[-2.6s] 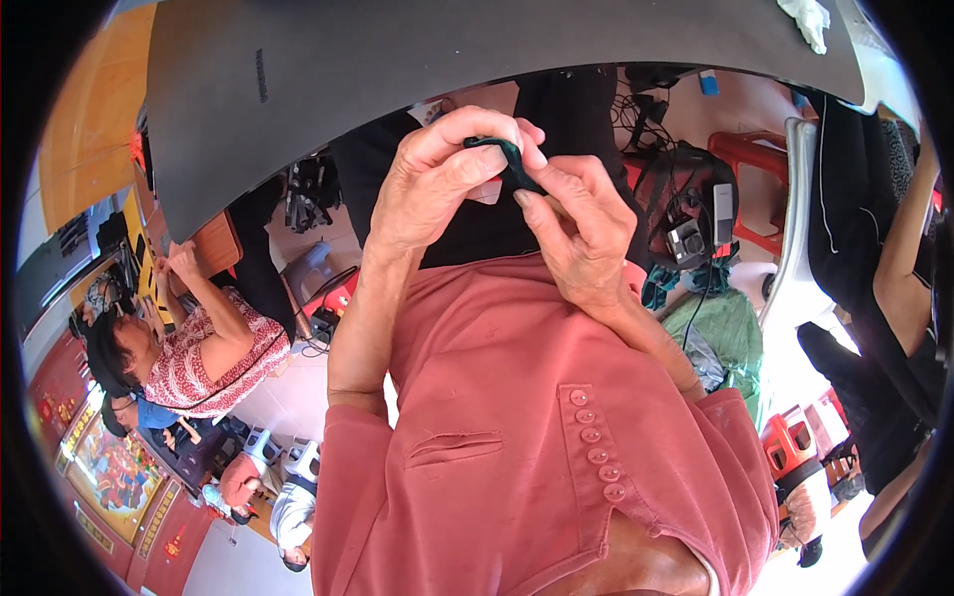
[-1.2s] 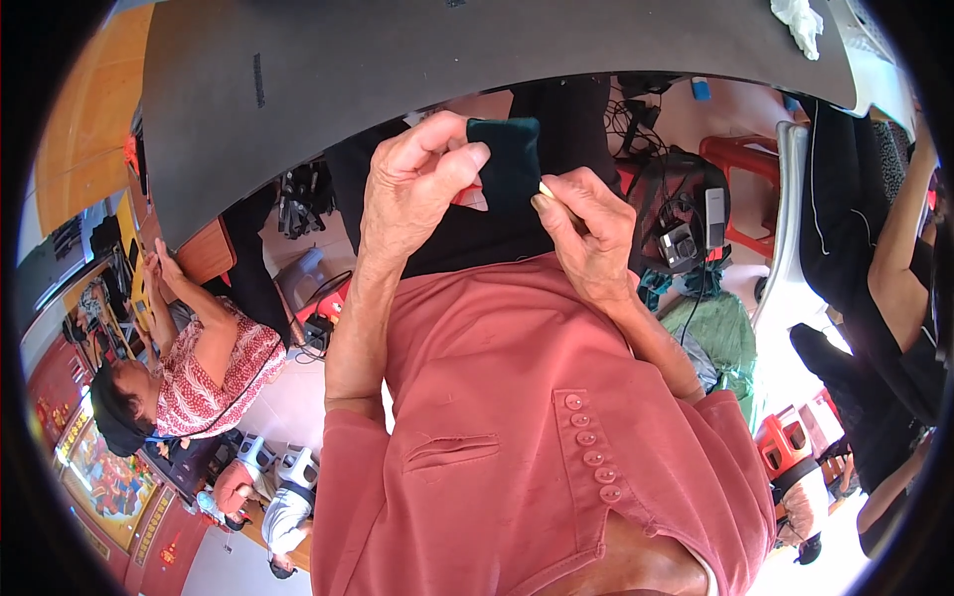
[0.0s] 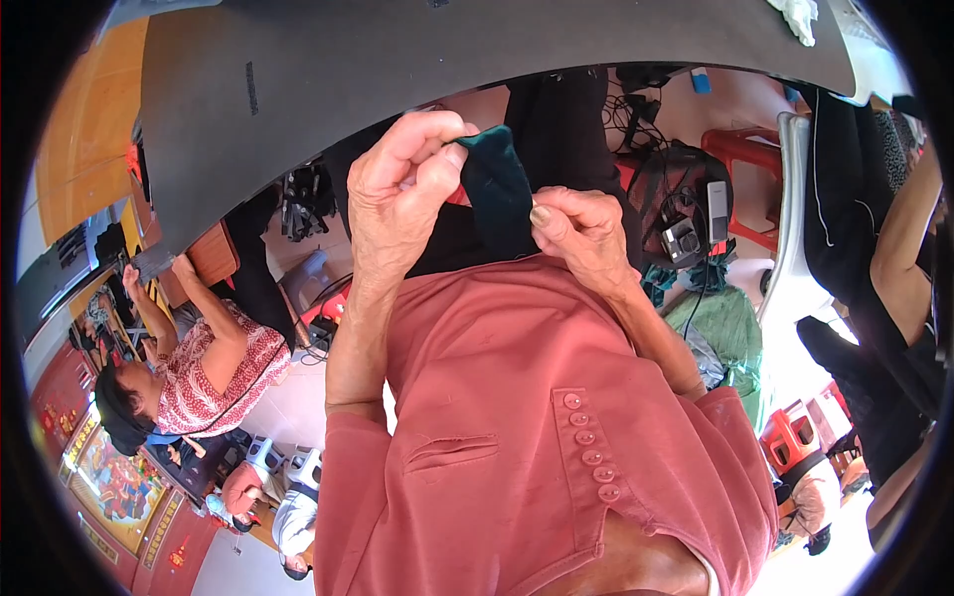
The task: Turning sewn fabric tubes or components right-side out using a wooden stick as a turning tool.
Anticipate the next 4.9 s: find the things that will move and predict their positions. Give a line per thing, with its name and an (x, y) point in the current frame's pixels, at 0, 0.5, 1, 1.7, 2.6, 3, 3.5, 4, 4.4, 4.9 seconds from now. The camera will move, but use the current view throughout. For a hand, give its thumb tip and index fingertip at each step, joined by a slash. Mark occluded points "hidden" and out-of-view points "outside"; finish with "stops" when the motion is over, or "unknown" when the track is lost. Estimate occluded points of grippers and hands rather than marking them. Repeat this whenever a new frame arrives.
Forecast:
dark green velvet fabric tube: (498, 186) (509, 158) (507, 176) (523, 160) (520, 162) (530, 157) (524, 185) (527, 188) (528, 185) (528, 174)
left hand: (455, 153)/(462, 133) (472, 156)/(489, 143) (493, 136)/(515, 134) (497, 141)/(513, 137) (491, 142)/(499, 114) (499, 151)/(512, 124) (521, 144)/(538, 128) (509, 172)/(524, 145) (507, 158)/(513, 132) (500, 163)/(525, 136)
right hand: (531, 213)/(521, 217) (540, 196)/(543, 181) (536, 198)/(538, 181) (537, 195)/(542, 174) (534, 201)/(532, 182) (542, 197)/(536, 175) (537, 209)/(533, 187) (541, 222)/(533, 205) (539, 217)/(526, 221) (542, 205)/(531, 194)

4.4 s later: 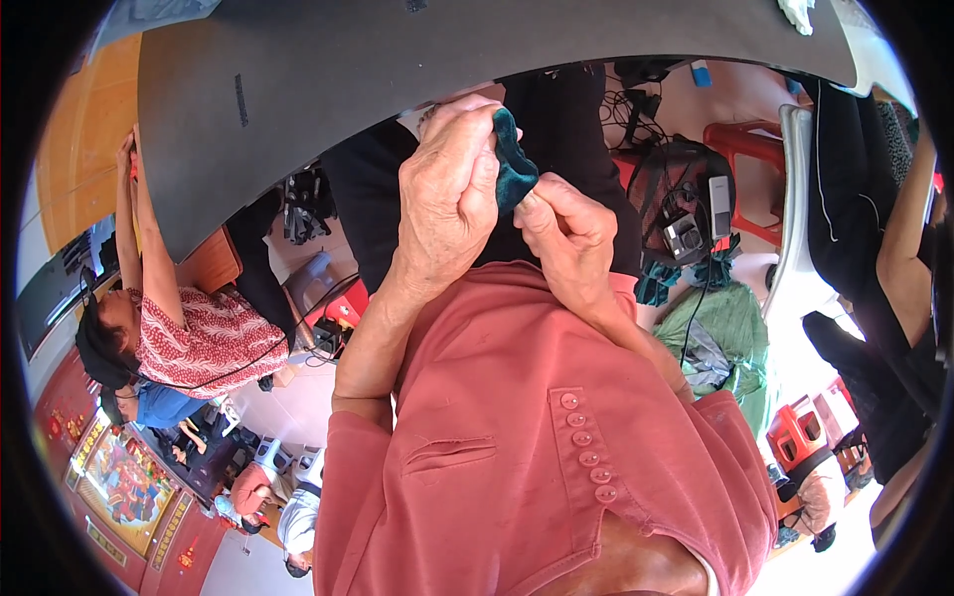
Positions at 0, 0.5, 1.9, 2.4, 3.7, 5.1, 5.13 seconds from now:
dark green velvet fabric tube: (511, 164) (511, 153) (499, 154) (503, 151) (498, 149) (460, 153) (459, 144)
left hand: (487, 136)/(494, 113) (481, 142)/(506, 116) (462, 130)/(497, 110) (469, 145)/(477, 117) (462, 136)/(477, 116) (286, 106)/(319, 102) (262, 102)/(301, 100)
right hand: (524, 195)/(512, 201) (527, 184)/(517, 174) (526, 178)/(520, 159) (527, 177)/(522, 156) (519, 179)/(518, 162) (457, 154)/(474, 159) (464, 150)/(480, 155)

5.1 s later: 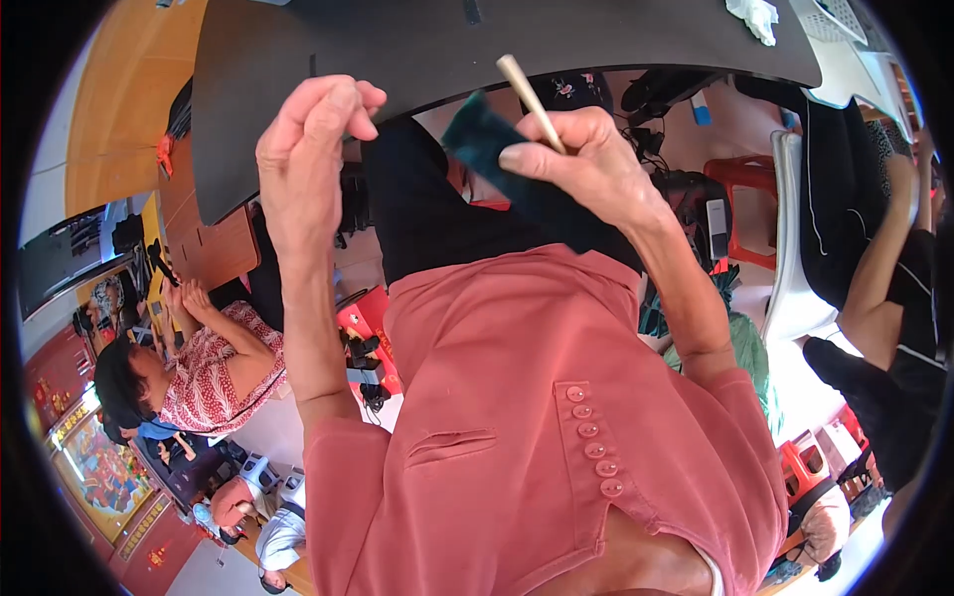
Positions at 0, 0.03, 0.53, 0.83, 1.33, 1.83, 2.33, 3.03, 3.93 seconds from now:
dark green velvet fabric tube: (499, 156) (499, 149) (446, 84) (459, 68) (455, 59) (460, 57) (510, 72) (536, 51) (513, 18)
wooden stick: (537, 110) (542, 110) (576, 106) (610, 95) (623, 74) (654, 89) (639, 59) (650, 17) (664, 15)
left hand: (363, 93)/(387, 97) (341, 86)/(371, 93) (340, 44)/(360, 39) (348, 33)/(368, 33) (350, 34)/(367, 34) (346, 28)/(366, 30) (501, 66)/(515, 25) (523, 13)/(529, 2) outside
right hand: (498, 156)/(510, 164) (504, 153)/(515, 161) (524, 136)/(522, 140) (566, 124)/(530, 62) (559, 72)/(543, 71) (579, 62)/(559, 53) (545, 63)/(541, 31) outside (561, 24)/(557, 10)

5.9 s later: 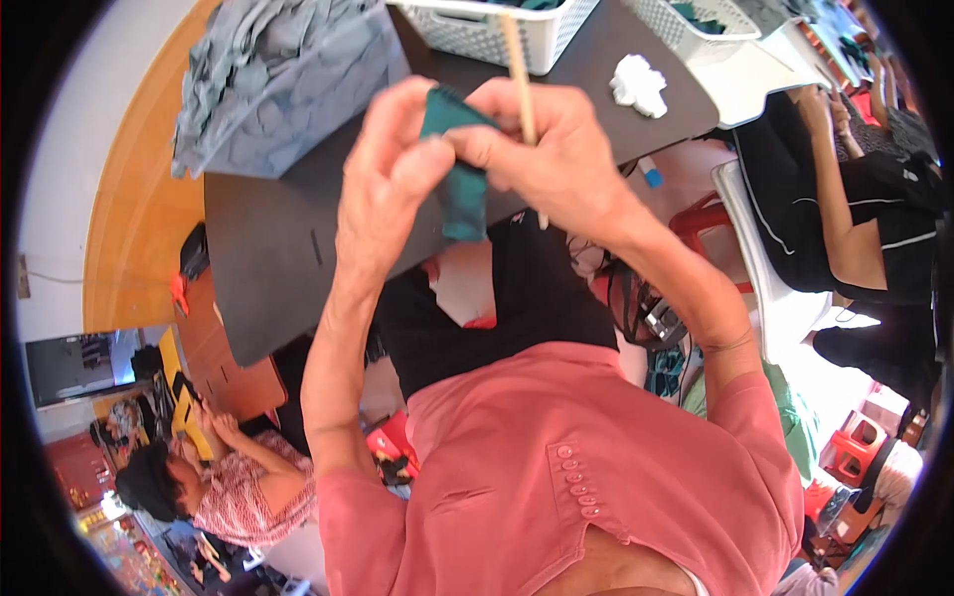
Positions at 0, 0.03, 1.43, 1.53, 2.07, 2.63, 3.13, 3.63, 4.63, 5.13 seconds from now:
dark green velvet fabric tube: (459, 164) (455, 161) outside hidden hidden hidden hidden hidden hidden hidden
wooden stick: (526, 116) (520, 117) outside outside (491, 93) (456, 105) stops
crumpled white tissue: (638, 85) (638, 85) (638, 85) (638, 85) (638, 85) (638, 85) (643, 90) (648, 91) (658, 94) (658, 94)
left hand: (446, 120)/(459, 119) (448, 129)/(466, 129) (213, 93)/(214, 80) (198, 66)/(202, 53) (206, 48)/(210, 31) (594, 102)/(599, 83) (629, 92)/(629, 71) (645, 60)/(633, 61) (243, 37)/(247, 8) (157, 5)/outside
right hand: (459, 137)/(458, 133) (455, 138)/(454, 137) outside outside (437, 105)/(445, 92) (632, 69)/(650, 57) (659, 82)/(654, 61) (650, 80)/(655, 79) (513, 125)/(513, 135) (506, 127)/(502, 125)

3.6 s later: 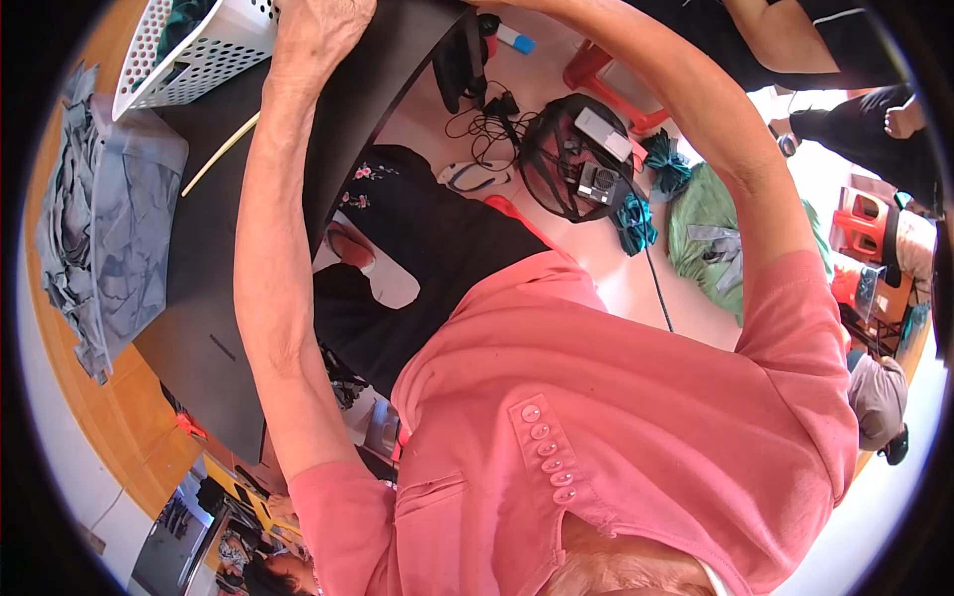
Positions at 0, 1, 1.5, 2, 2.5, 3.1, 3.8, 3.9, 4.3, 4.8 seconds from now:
wooden stick: (227, 146) (227, 146) (227, 148) (157, 229) (157, 229) (157, 229) hidden hidden hidden hidden
long grey inside-out fabric tube: hidden hidden hidden (76, 303) (170, 302) (325, 286) (343, 251) (348, 253) (342, 245) (364, 225)
right hand: outside (268, 134)/(281, 139) (272, 135)/(272, 134) (127, 263)/(99, 228) (156, 290)/(147, 263) (327, 258)/(304, 263) (347, 258)/(355, 246) (348, 257)/(356, 248) (350, 242)/(359, 242) (381, 248)/(377, 237)

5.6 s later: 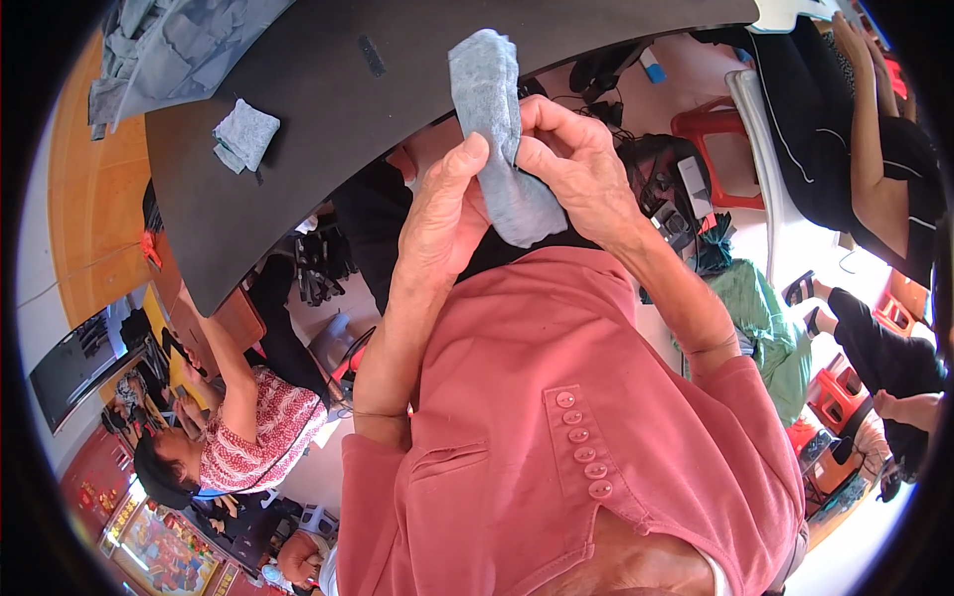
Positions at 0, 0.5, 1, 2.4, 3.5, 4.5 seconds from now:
long grey inside-out fabric tube: (499, 142) (507, 122) (523, 135) (504, 165) (535, 185) (532, 162)
left hand: (465, 133)/(509, 127) (498, 145)/(486, 161) (510, 163)/(488, 157) (540, 215)/(533, 227) (519, 190)/(520, 185) (548, 195)/(539, 205)
right hand: (509, 145)/(503, 142) (524, 154)/(526, 142) (522, 162)/(521, 143) (513, 161)/(503, 151) (535, 185)/(534, 138) (509, 132)/(526, 93)

